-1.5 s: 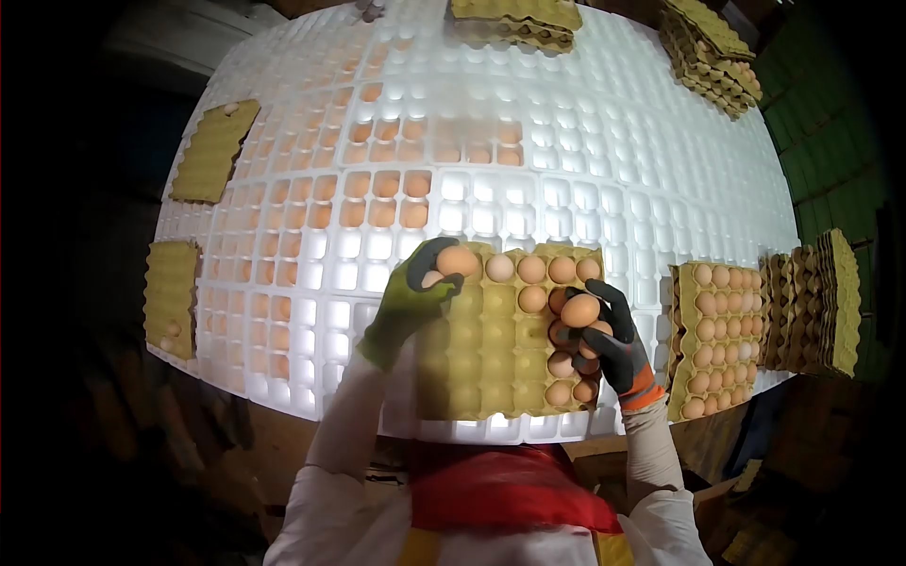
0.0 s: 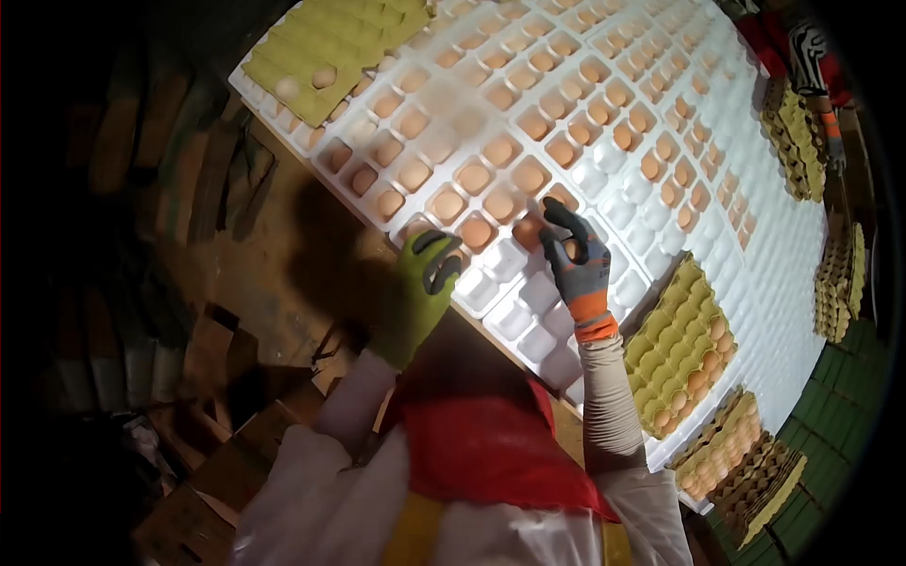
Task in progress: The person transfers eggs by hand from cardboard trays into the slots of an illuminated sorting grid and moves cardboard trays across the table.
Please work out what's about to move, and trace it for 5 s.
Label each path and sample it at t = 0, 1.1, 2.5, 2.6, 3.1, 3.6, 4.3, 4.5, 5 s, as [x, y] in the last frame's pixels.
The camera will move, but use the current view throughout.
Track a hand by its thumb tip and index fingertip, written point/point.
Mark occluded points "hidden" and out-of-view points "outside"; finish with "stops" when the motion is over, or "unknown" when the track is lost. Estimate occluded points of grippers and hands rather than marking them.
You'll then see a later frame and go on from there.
pale brown egg: [715, 329] [715, 329] [715, 329] [715, 329] [715, 329] [715, 329] [716, 334] [717, 323] [718, 293]
dark brown egg: [709, 362] [709, 362] [709, 362] [709, 362] [709, 362] [709, 362] [709, 362] [709, 362] [728, 295]
light brown egg: hidden [716, 374] [716, 374] [716, 374] [716, 374] [716, 374] [730, 397] hidden hidden
pair of brown eggs: hidden hidden [716, 364] [717, 368] [612, 171] hidden hidden hidden hidden
pair of light brown eggs: hidden hidden [726, 391] [740, 378] [674, 201] [670, 244] hidden hidden hidden
left hand: [455, 264]/[455, 239] [665, 431]/[678, 422] [705, 382]/[706, 371] [710, 363]/[715, 342] [620, 180]/[620, 158] [640, 220]/[659, 205] [733, 359]/[743, 335] [722, 379]/[732, 364] [744, 323]/[757, 301]
right hand: [550, 232]/[551, 209] [672, 442]/[690, 425] [722, 400]/[734, 385] [735, 384]/[746, 366] [664, 199]/[671, 185] [670, 251]/[681, 234] [723, 393]/[742, 378] [725, 368]/[745, 350] [715, 354]/[732, 341]

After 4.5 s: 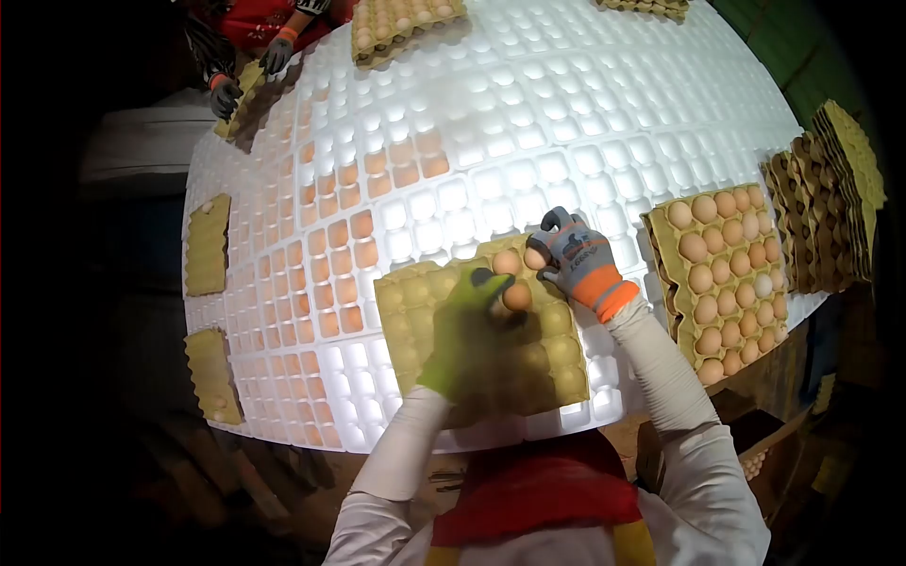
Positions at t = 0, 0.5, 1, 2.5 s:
pale brown egg: [447, 283] [397, 282] hidden hidden
brown egg: [507, 263] [503, 263] [413, 202] hidden
dark brown egg: [517, 296] [415, 261] [391, 213] hidden
left hand: [508, 312]/[502, 285] [421, 272]/[399, 245] [396, 239]/[387, 206] [588, 355]/[597, 307]
right hand: [543, 273]/[538, 229] [512, 282]/[516, 245] [423, 201]/[422, 181] unknown

